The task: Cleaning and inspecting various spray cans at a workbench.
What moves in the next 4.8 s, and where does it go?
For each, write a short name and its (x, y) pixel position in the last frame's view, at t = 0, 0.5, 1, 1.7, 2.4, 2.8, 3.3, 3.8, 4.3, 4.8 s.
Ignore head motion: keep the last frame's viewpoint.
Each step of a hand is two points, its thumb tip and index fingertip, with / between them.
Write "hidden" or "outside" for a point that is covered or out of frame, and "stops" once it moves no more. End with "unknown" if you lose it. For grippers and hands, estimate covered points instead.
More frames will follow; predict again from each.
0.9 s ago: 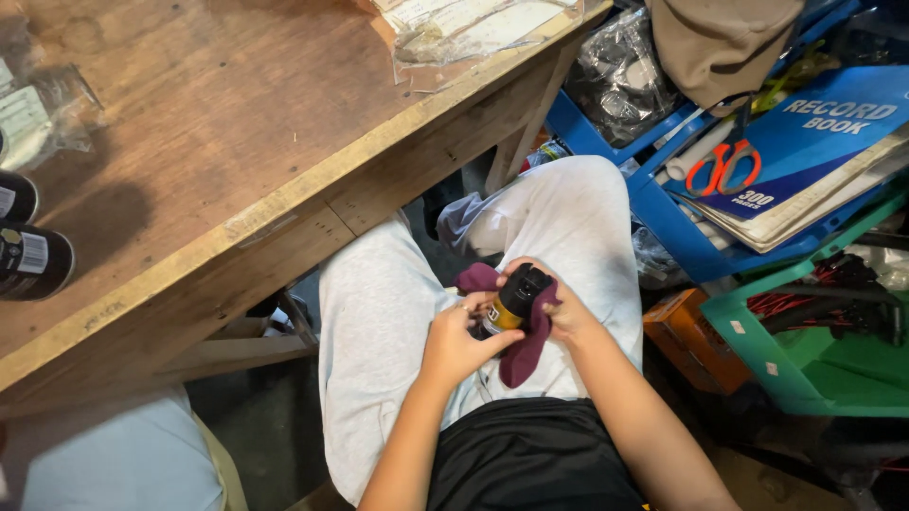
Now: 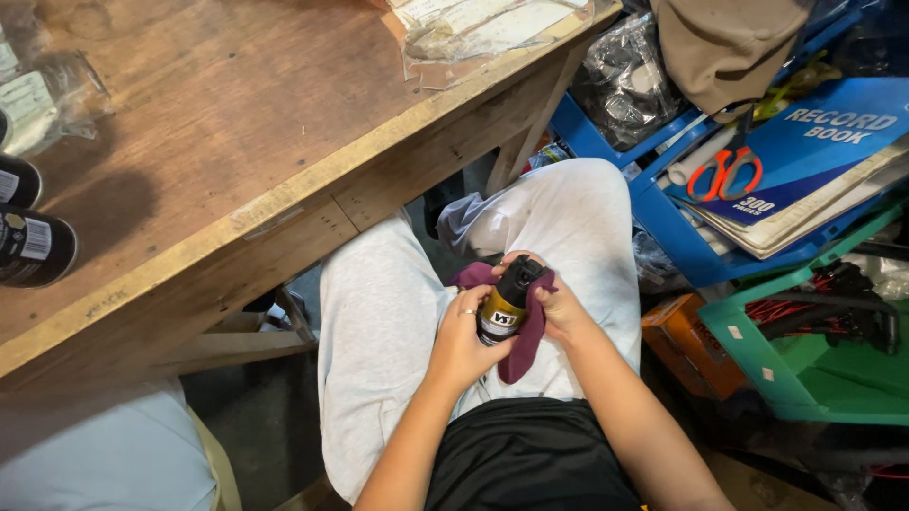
black and gold spray can: (506, 302) (508, 319) (503, 334) (498, 325) (479, 323) (485, 323) (489, 321) (489, 319) (488, 324) (482, 308)
maroon cloth: (527, 338) (534, 335) (531, 343) (526, 334) (510, 324) (515, 314) (521, 313) (521, 311) (519, 315) (512, 332)
left hand: (515, 339)/(489, 287) (520, 343)/(499, 299) (511, 337)/(501, 326) (506, 330)/(489, 309) (492, 322)/(467, 289) (501, 328)/(476, 294) (509, 329)/(490, 300) (506, 323)/(486, 297) (502, 329)/(486, 300) (489, 314)/(477, 286)
right hand: (540, 291)/(508, 259) (550, 291)/(499, 267) (533, 299)/(492, 279) (540, 269)/(514, 253) (489, 288)/(491, 251) (516, 282)/(501, 270) (529, 276)/(518, 265) (523, 276)/(512, 261) (543, 267)/(509, 261) (501, 312)/(497, 249)

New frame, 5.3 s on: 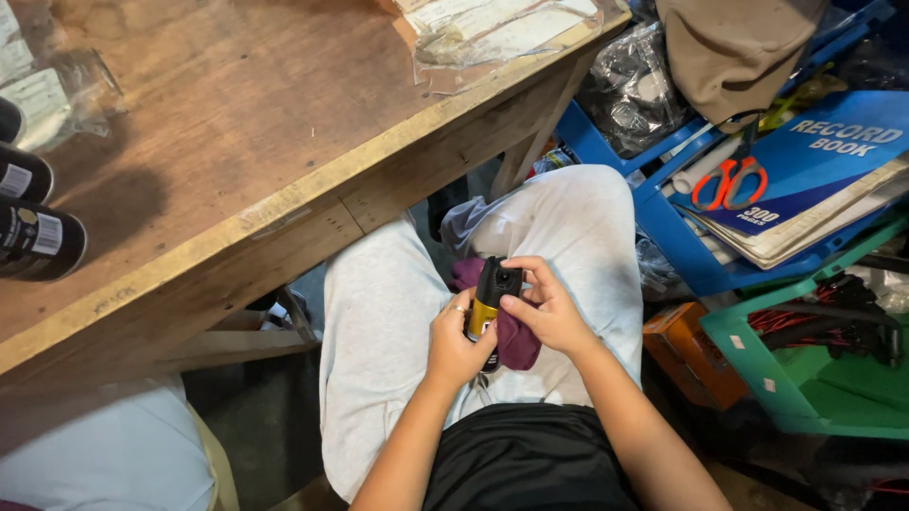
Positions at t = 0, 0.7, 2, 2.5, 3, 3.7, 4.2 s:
left hand: (495, 320)/(485, 291) (496, 330)/(481, 287) (505, 334)/(483, 293) (494, 324)/(482, 291) (504, 323)/(487, 305) (509, 328)/(494, 303) (511, 330)/(494, 306)
right hand: (504, 305)/(506, 265) (495, 324)/(500, 272) (499, 310)/(504, 281) (488, 317)/(502, 277) (503, 300)/(511, 271) (517, 293)/(507, 276) (519, 288)/(508, 280)

